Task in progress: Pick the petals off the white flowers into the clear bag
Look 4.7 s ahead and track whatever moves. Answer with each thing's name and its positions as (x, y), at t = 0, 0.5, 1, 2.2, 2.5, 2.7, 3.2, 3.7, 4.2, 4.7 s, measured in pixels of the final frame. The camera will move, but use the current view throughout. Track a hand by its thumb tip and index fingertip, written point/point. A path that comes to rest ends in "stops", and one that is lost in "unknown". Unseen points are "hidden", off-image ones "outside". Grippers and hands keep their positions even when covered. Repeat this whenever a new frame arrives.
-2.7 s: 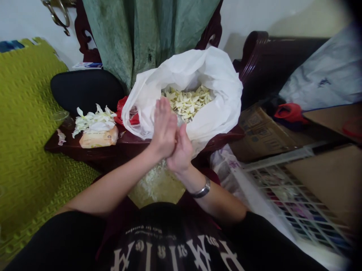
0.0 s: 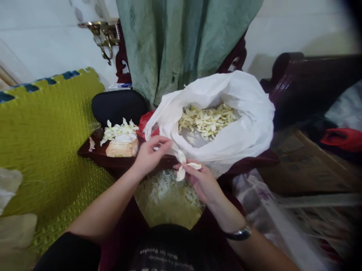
bunch of white flowers: (184, 167) (194, 181) (201, 175) (189, 171) (187, 171) (188, 170) stops
right hand: (184, 164)/(183, 162) (193, 175)/(193, 175) (200, 169)/(197, 170) (192, 167)/(190, 168) stops

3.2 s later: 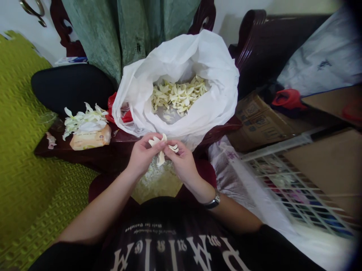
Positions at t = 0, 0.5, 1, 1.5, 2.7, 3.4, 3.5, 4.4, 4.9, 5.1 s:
bunch of white flowers: (161, 148) (160, 147) (160, 146) (160, 147) (154, 154) (143, 148) (140, 148) (151, 151) stops
left hand: (165, 143)/(161, 143) (167, 143)/(163, 142) (166, 142)/(163, 143) (167, 142)/(164, 143) (168, 149)/(158, 148) (149, 137)/(141, 142) (146, 135)/(137, 142) (158, 145)/(157, 143) (163, 149)/(157, 148) (161, 148)/(156, 147)
right hand: (164, 147)/(164, 146) (164, 146)/(164, 146) (163, 145)/(164, 146) (163, 146)/(165, 147) (167, 143)/(166, 144) (188, 135)/(185, 141) (193, 134)/(190, 138) (157, 152)/(162, 151) (162, 146)/(162, 145) (163, 144)/(163, 144)

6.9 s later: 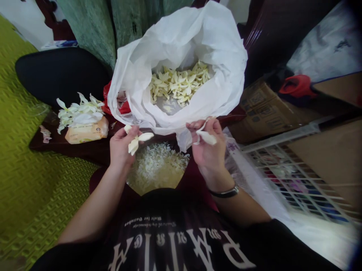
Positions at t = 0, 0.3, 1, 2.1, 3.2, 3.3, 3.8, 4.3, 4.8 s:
bunch of white flowers: (135, 140) (139, 142) (150, 146) (150, 143) (151, 143) (151, 143) (153, 147) stops
left hand: (140, 127)/(138, 131) (145, 129)/(144, 134) (157, 140)/(154, 142) (164, 143)/(153, 145) (166, 141)/(155, 145) (166, 142)/(155, 144) (162, 141)/(155, 141) (165, 143)/(163, 143) (164, 142)/(157, 147)
right hand: (208, 118)/(203, 126) (182, 135)/(181, 132) (155, 146)/(159, 146) (162, 139)/(160, 138) (163, 137)/(162, 135) (164, 137)/(162, 136) (168, 131)/(166, 134) (162, 137)/(162, 136) (163, 137)/(162, 136)

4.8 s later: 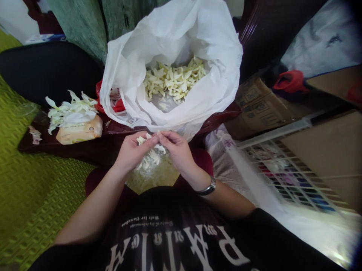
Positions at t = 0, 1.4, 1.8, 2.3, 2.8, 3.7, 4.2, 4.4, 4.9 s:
bunch of white flowers: (148, 146) (147, 147) (145, 147) (146, 144) (137, 143) (145, 148) (137, 145) (144, 148) (147, 144)
left hand: (159, 141)/(152, 146) (156, 138)/(153, 134) (153, 140)/(149, 141) (159, 144)/(148, 144) (141, 129)/(134, 135) (155, 141)/(149, 143) (143, 133)/(137, 138) (152, 135)/(147, 140) (150, 136)/(150, 134)
right hand: (158, 136)/(157, 135) (161, 145)/(161, 134) (157, 142)/(159, 143) (158, 137)/(157, 139) (198, 118)/(194, 126) (170, 128)/(168, 133) (179, 131)/(178, 128) (161, 145)/(159, 132) (157, 141)/(159, 144)

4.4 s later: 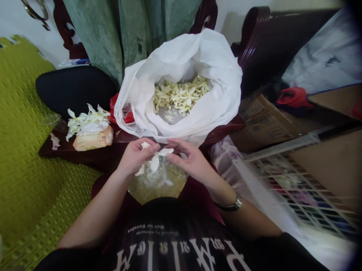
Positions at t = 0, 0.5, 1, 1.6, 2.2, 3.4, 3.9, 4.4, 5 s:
bunch of white flowers: (152, 157) (155, 153) (156, 152) (157, 152) (147, 152) (155, 153) (156, 151) (156, 152) (144, 153)
left hand: (161, 145)/(155, 149) (158, 146)/(158, 144) (163, 152)/(155, 153) (165, 152)/(159, 153) (153, 142)/(149, 144) (159, 147)/(159, 145) (166, 151)/(155, 155) (167, 159)/(157, 158) (154, 150)/(149, 150)
right hand: (168, 154)/(166, 142) (165, 151)/(166, 153) (167, 152)/(165, 146) (166, 150)/(165, 148) (196, 140)/(195, 140) (160, 153)/(163, 151) (162, 149)/(160, 147) (163, 148)/(164, 150) (188, 140)/(188, 146)

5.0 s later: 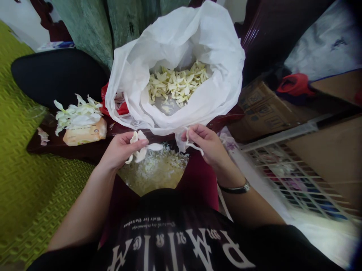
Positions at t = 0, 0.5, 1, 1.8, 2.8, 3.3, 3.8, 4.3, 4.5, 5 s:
bunch of white flowers: (139, 146) (147, 143) (157, 142) (155, 145) (160, 144) (154, 149) (154, 149) (156, 138) (160, 139) (158, 141)
left hand: (150, 142)/(145, 143) (164, 148)/(160, 142) (163, 152)/(161, 146) (162, 149)/(152, 149) (166, 143)/(168, 140) (161, 147)/(148, 152) (157, 144)/(143, 150) (154, 139)/(152, 132) (166, 138)/(166, 137) (165, 141)/(155, 148)
right hand: (186, 131)/(185, 137) (164, 141)/(164, 134) (157, 143)/(160, 145) (160, 143)/(157, 141) (162, 139)/(161, 136) (157, 143)/(155, 140) (156, 138)/(158, 141) (165, 129)/(162, 131) (160, 136)/(159, 132) (160, 138)/(159, 137)

